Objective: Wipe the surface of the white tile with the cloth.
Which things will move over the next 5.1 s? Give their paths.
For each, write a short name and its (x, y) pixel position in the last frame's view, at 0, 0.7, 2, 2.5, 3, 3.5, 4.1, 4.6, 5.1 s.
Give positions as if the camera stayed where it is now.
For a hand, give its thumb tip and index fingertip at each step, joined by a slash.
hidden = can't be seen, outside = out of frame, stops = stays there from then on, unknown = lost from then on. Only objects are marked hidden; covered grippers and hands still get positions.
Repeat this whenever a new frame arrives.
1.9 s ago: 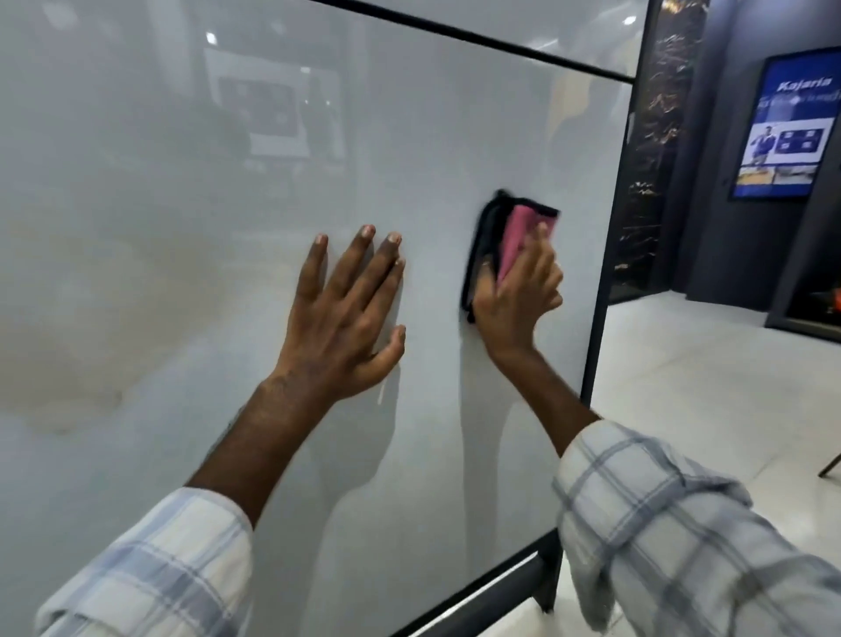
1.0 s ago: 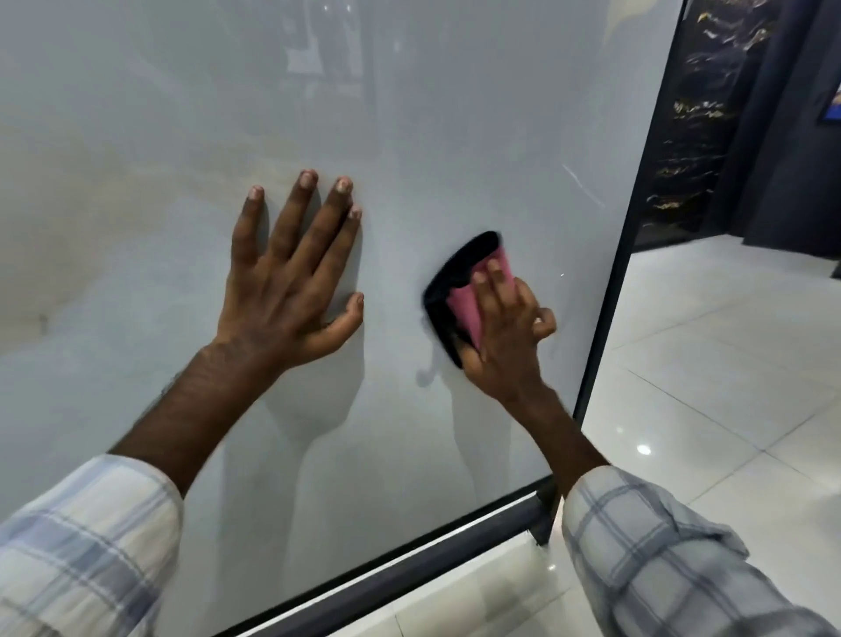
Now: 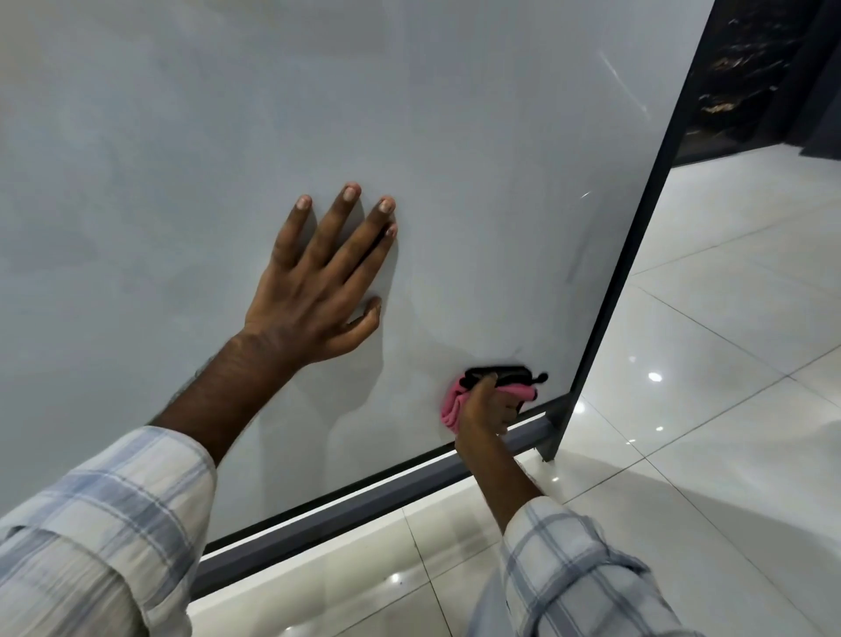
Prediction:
pink and black cloth: (489, 391) (456, 427) (443, 345) (449, 375) (452, 290) (372, 258) (491, 89) (330, 40) outside
left hand: (368, 282)/(376, 210) (373, 280)/(373, 209) (287, 318)/(272, 253) (290, 318)/(274, 252) (290, 317)/(275, 252) (282, 317)/(276, 250) (206, 125)/outside (210, 127)/outside outside
right hand: (496, 372)/(512, 403) (456, 411)/(468, 433) (412, 351)/(472, 346) (437, 358)/(466, 362) (421, 294)/(486, 282) (403, 291)/(407, 210) (419, 135)/(488, 55) (354, 136)/outside outside

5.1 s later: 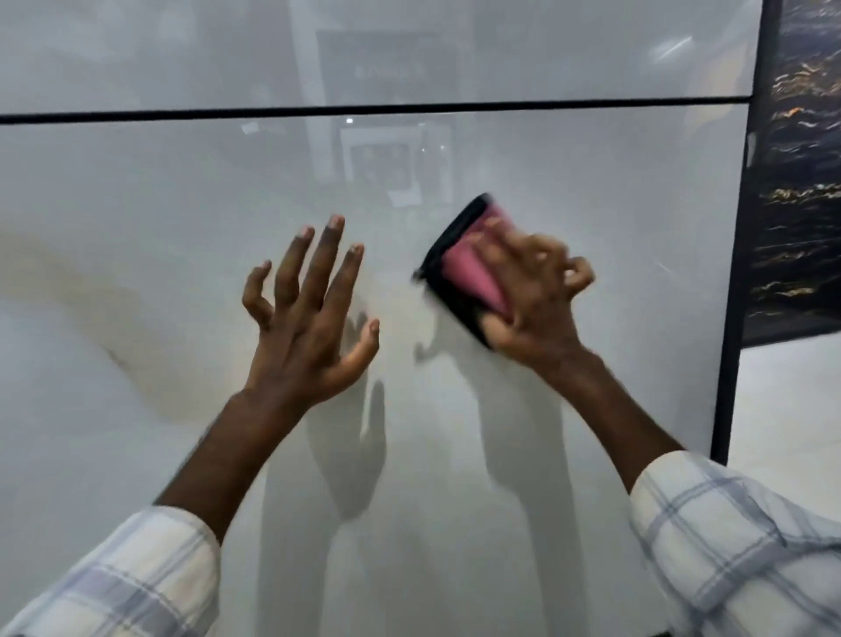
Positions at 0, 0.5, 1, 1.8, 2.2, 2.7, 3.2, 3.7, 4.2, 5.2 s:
pink and black cloth: (469, 265) (455, 200) (384, 198) (361, 156) (317, 160) (263, 197) (322, 272) (416, 300) (501, 349) (434, 450)
left hand: (359, 307)/(339, 238) (346, 294)/(320, 225) (346, 296)/(320, 228) (210, 295)/(194, 220) (208, 310)/(187, 236) (198, 315)/(187, 251) (208, 325)/(188, 249) (224, 428)/(213, 362) (237, 479)/(225, 417) (253, 501)/(250, 441)
right hand: (491, 289)/(501, 217) (435, 243)/(460, 162) (404, 236)/(392, 151) (360, 194)/(373, 101) (301, 206)/(320, 115) (272, 242)/(266, 149) (320, 347)/(322, 261) (392, 331)/(440, 271) (465, 360)/(523, 335) (441, 476)/(472, 440)

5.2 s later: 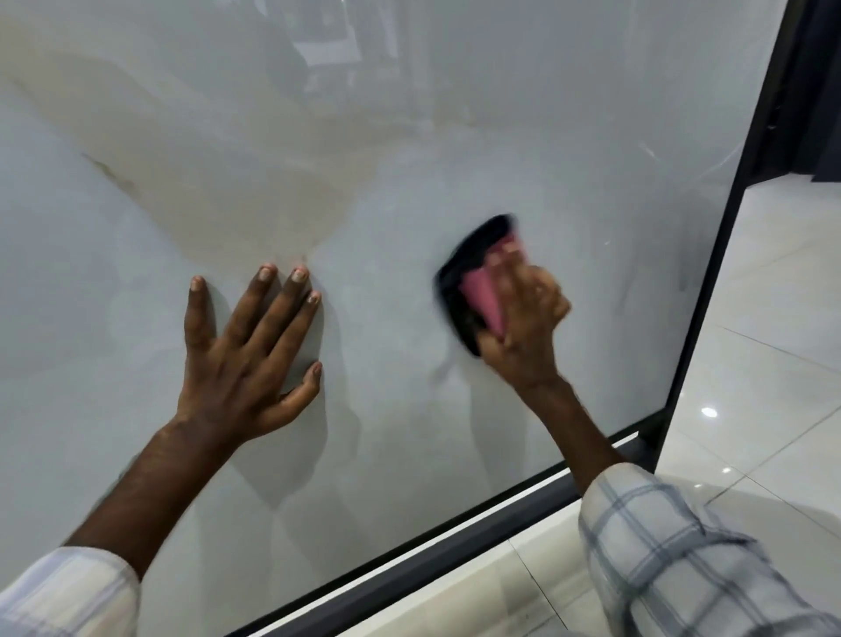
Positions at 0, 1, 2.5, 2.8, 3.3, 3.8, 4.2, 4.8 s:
pink and black cloth: (480, 281) (404, 394) (440, 499) (427, 451) (421, 509) (407, 525) (406, 528) (365, 455)
left hand: (310, 348)/(297, 281) (340, 433)/(338, 374) (344, 442)/(336, 379) (331, 442)/(331, 387) (251, 459)/(242, 401) (191, 483)/(177, 429) (195, 492)/(178, 445) (129, 491)/(99, 438)
right hand: (489, 305)/(520, 264) (426, 424)/(423, 370) (431, 484)/(459, 508) (399, 455)/(454, 447) (406, 494)/(437, 512) (406, 509)/(411, 528) (397, 511)/(415, 529) (329, 471)/(386, 474)

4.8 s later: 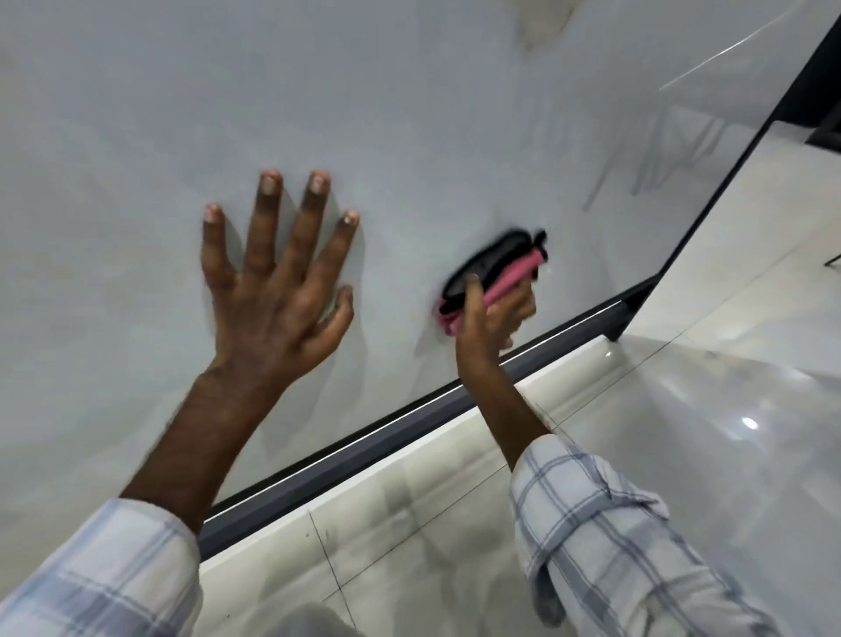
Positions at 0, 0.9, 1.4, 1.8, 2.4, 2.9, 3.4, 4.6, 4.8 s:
pink and black cloth: (491, 277) (398, 395) (506, 205) (549, 187) (495, 4) outside outside outside outside
left hand: (334, 275)/(334, 202) (335, 279)/(336, 212) (355, 155)/(349, 31) (343, 113)/outside outside outside outside unknown
right hand: (466, 288)/(500, 298) (415, 367)/(407, 389) (469, 210)/(516, 210) (532, 197)/(571, 211) (501, 71)/outside outside outside outside outside

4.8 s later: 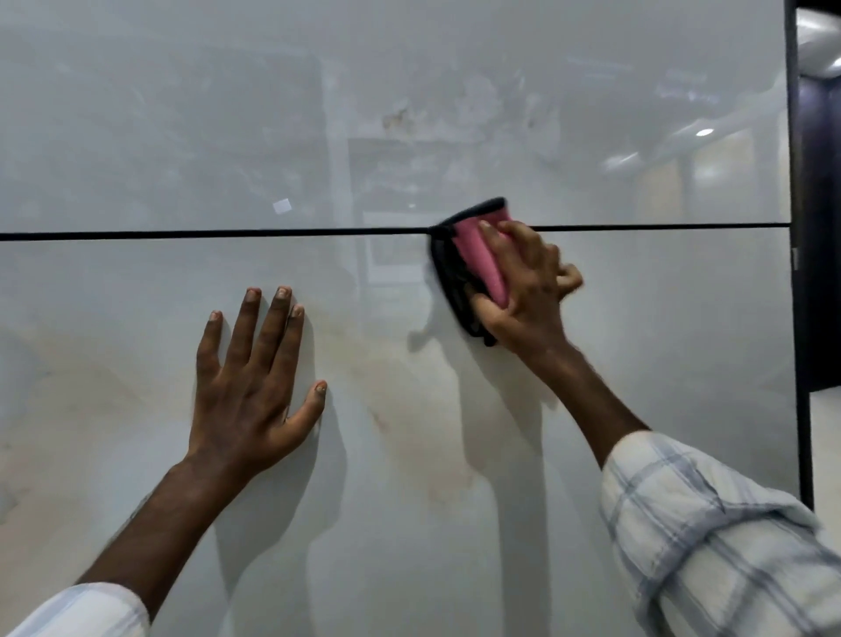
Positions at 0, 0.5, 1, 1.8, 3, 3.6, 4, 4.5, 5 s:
pink and black cloth: (476, 263) (399, 277) (259, 281) (208, 292) (272, 458) (333, 517) (425, 582) outside outside
left hand: (314, 373)/(285, 303) (315, 377)/(289, 305) (105, 393)/(74, 311) (107, 412)/(79, 333) (106, 553)/(66, 468) outside/(121, 558) outside/(132, 594) outside/(138, 635) outside
right hand: (483, 290)/(501, 226) (389, 311)/(415, 240) (244, 336)/(271, 250) (227, 328)/(245, 247) (249, 532)/(274, 448) (290, 570)/(329, 502) (394, 601)/(454, 586) outside outside

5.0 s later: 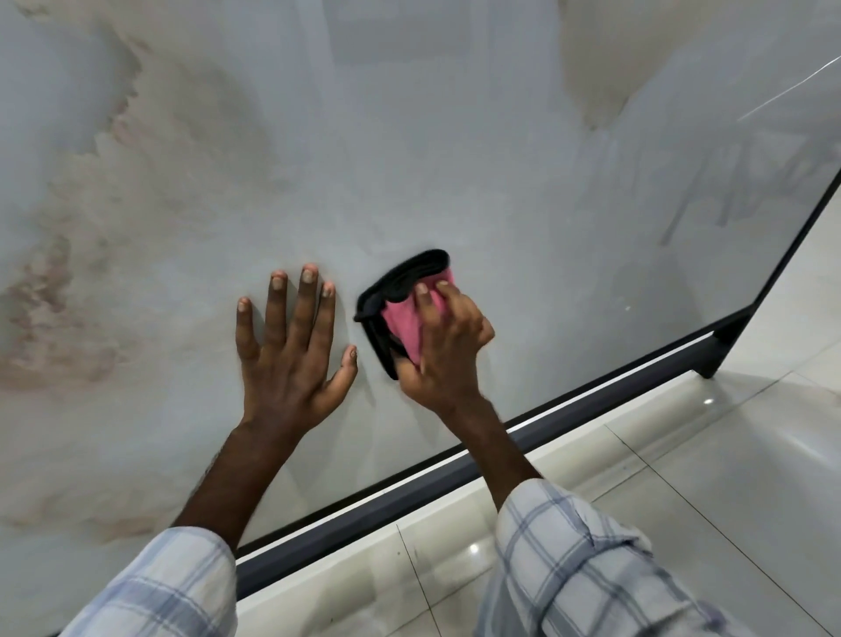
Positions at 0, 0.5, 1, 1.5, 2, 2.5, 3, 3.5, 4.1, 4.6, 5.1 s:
pink and black cloth: (406, 309) (474, 415) (437, 351) (407, 334) (399, 365) (392, 460) (317, 328) (384, 451) (406, 435) (392, 387) (344, 336)
left hand: (343, 338)/(315, 278) (342, 346)/(318, 284) (318, 409)/(303, 352) (325, 411)/(303, 354) (295, 420)/(280, 363) (201, 429)/(184, 374) (198, 438)/(184, 384) (200, 441)/(183, 387) (207, 436)/(187, 385) (227, 375)/(183, 318) (156, 341)/(124, 270)
right hand: (404, 336)/(443, 286) (479, 391)/(475, 421) (418, 364)/(467, 347) (367, 348)/(430, 327) (372, 389)/(426, 356) (394, 447)/(403, 468) (280, 351)/(354, 329) (379, 441)/(400, 455) (389, 424)/(418, 437) (372, 397)/(425, 385) (299, 354)/(369, 318)

